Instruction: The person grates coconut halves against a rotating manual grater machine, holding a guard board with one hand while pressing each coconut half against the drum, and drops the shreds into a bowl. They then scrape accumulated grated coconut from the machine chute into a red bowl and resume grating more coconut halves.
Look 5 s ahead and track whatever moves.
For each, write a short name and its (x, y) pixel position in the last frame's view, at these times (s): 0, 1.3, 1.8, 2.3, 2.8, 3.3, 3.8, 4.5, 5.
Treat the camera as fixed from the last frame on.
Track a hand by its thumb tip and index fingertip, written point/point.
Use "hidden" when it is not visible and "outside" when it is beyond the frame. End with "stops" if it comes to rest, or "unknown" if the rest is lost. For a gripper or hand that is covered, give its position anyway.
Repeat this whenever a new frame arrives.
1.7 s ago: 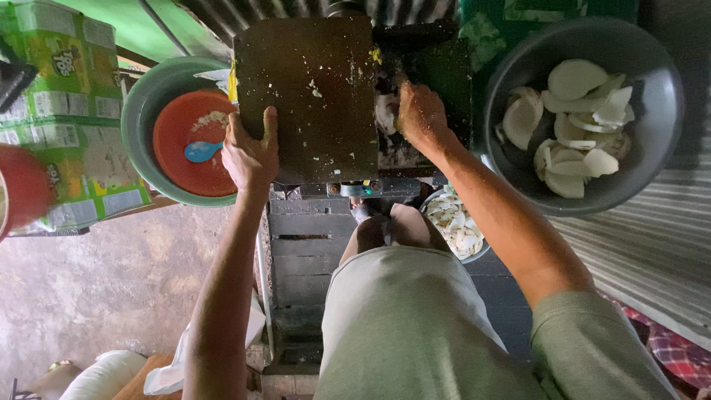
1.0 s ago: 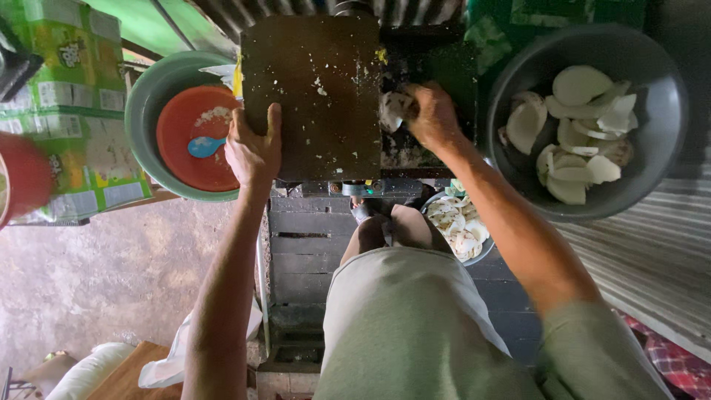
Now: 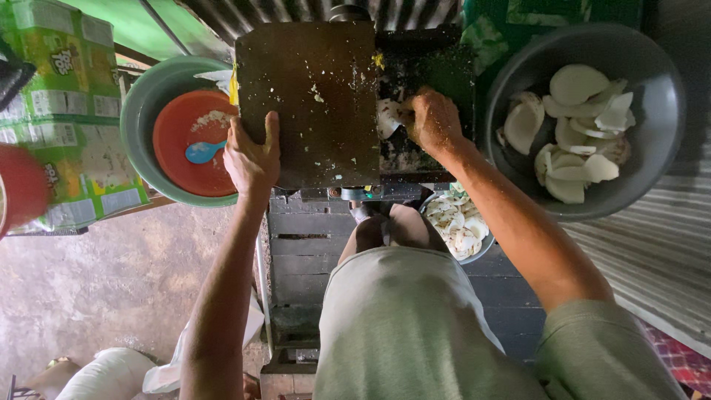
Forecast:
right hand: (402, 115)/(407, 110) (404, 115)/(398, 108) (405, 120)/(392, 114) (405, 124)/(391, 114) (396, 113)/(391, 109) (397, 111)/(393, 112) (391, 111)/(391, 113) (390, 107)/(389, 114) (507, 123)/(514, 123)

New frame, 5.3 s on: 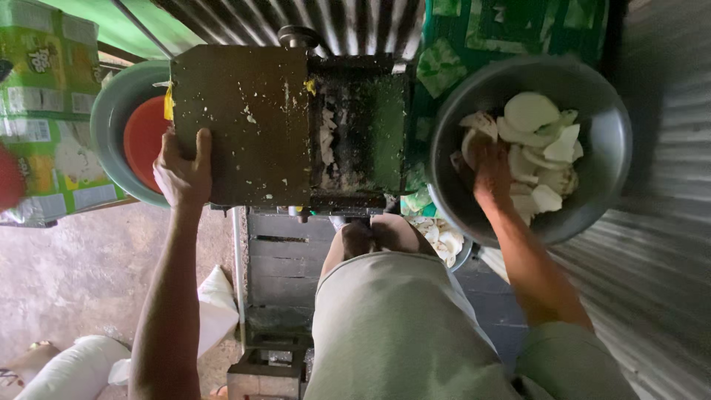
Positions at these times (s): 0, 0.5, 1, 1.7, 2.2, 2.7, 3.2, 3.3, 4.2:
curved white coconut half: (477, 146) (476, 118) (364, 149) (340, 153) (339, 150) (340, 148) (340, 147) (338, 146) (352, 119)
right hand: (470, 162)/(476, 140) (497, 130)/(500, 105) (379, 156)/(371, 120) (362, 176)/(348, 138) (362, 173)/(346, 135) (364, 164)/(343, 131) (363, 155)/(350, 136) (362, 154)/(340, 131) (370, 133)/(365, 105)

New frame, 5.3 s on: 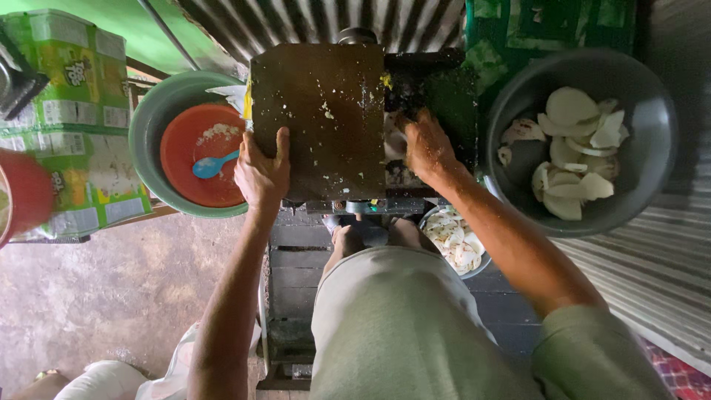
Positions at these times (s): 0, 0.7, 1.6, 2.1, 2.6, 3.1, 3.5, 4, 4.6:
right hand: (414, 143)/(399, 118) (416, 149)/(414, 128) (414, 149)/(418, 152) (412, 150)/(401, 136) (418, 144)/(408, 131) (401, 139)/(400, 127) (406, 142)/(409, 117) (417, 145)/(412, 127) (417, 135)/(414, 127)

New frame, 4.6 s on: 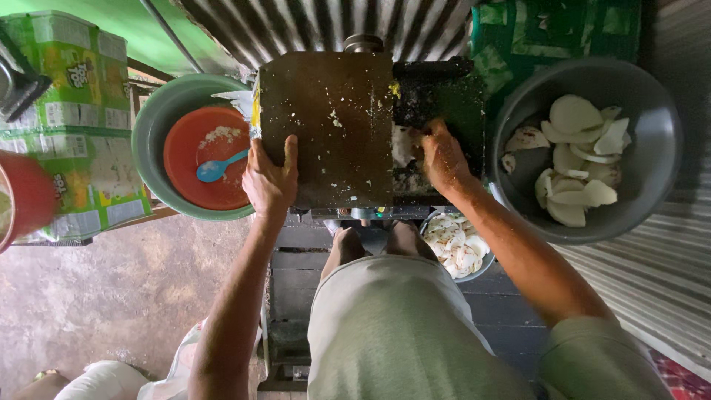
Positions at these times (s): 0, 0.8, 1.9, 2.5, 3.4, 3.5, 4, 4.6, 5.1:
right hand: (421, 142)/(419, 134) (420, 134)/(413, 129) (415, 147)/(409, 139) (414, 145)/(410, 144) (410, 134)/(401, 138) (409, 142)/(401, 134) (409, 139)/(401, 136) (403, 137)/(403, 140) (552, 108)/(563, 91)

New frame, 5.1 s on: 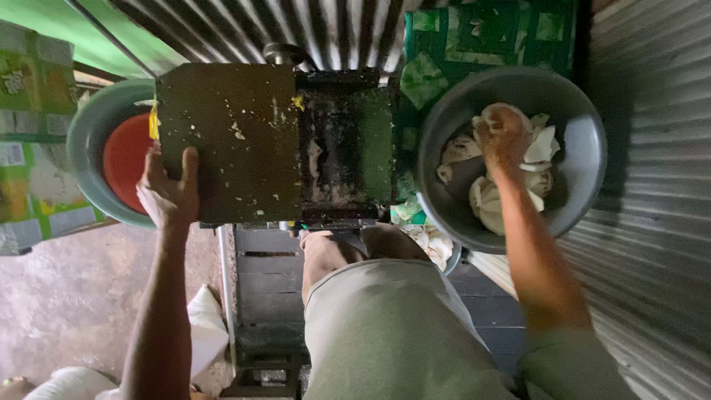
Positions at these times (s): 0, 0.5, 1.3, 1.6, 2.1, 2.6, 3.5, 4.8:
round white coconut half: (503, 122) (497, 118) (452, 110) (354, 151) (342, 157) (338, 157) (338, 146) (336, 148)
right hand: (476, 116)/(486, 99) (464, 114)/(487, 94) (487, 129)/(493, 84) (372, 153)/(363, 121) (358, 167)/(353, 137) (357, 174)/(344, 139) (352, 157)/(340, 135) (356, 157)/(350, 141)

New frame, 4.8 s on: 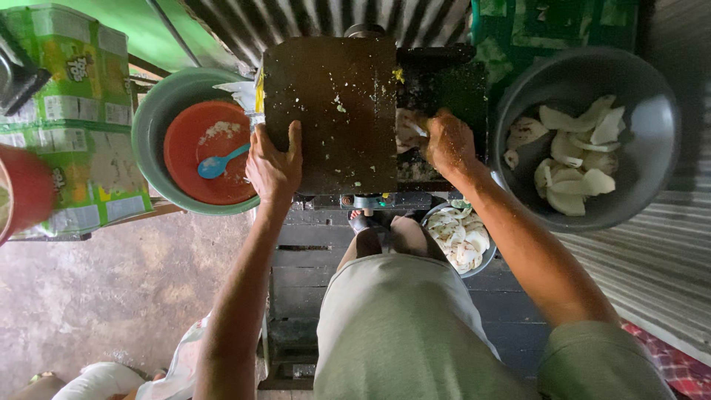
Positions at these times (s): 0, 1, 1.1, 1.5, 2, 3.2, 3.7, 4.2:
right hand: (428, 139)/(422, 124) (416, 139)/(419, 121) (413, 139)/(419, 121) (426, 137)/(427, 124) (420, 144)/(420, 130) (417, 134)/(417, 119) (412, 122)/(412, 114) (406, 124)/(406, 122)

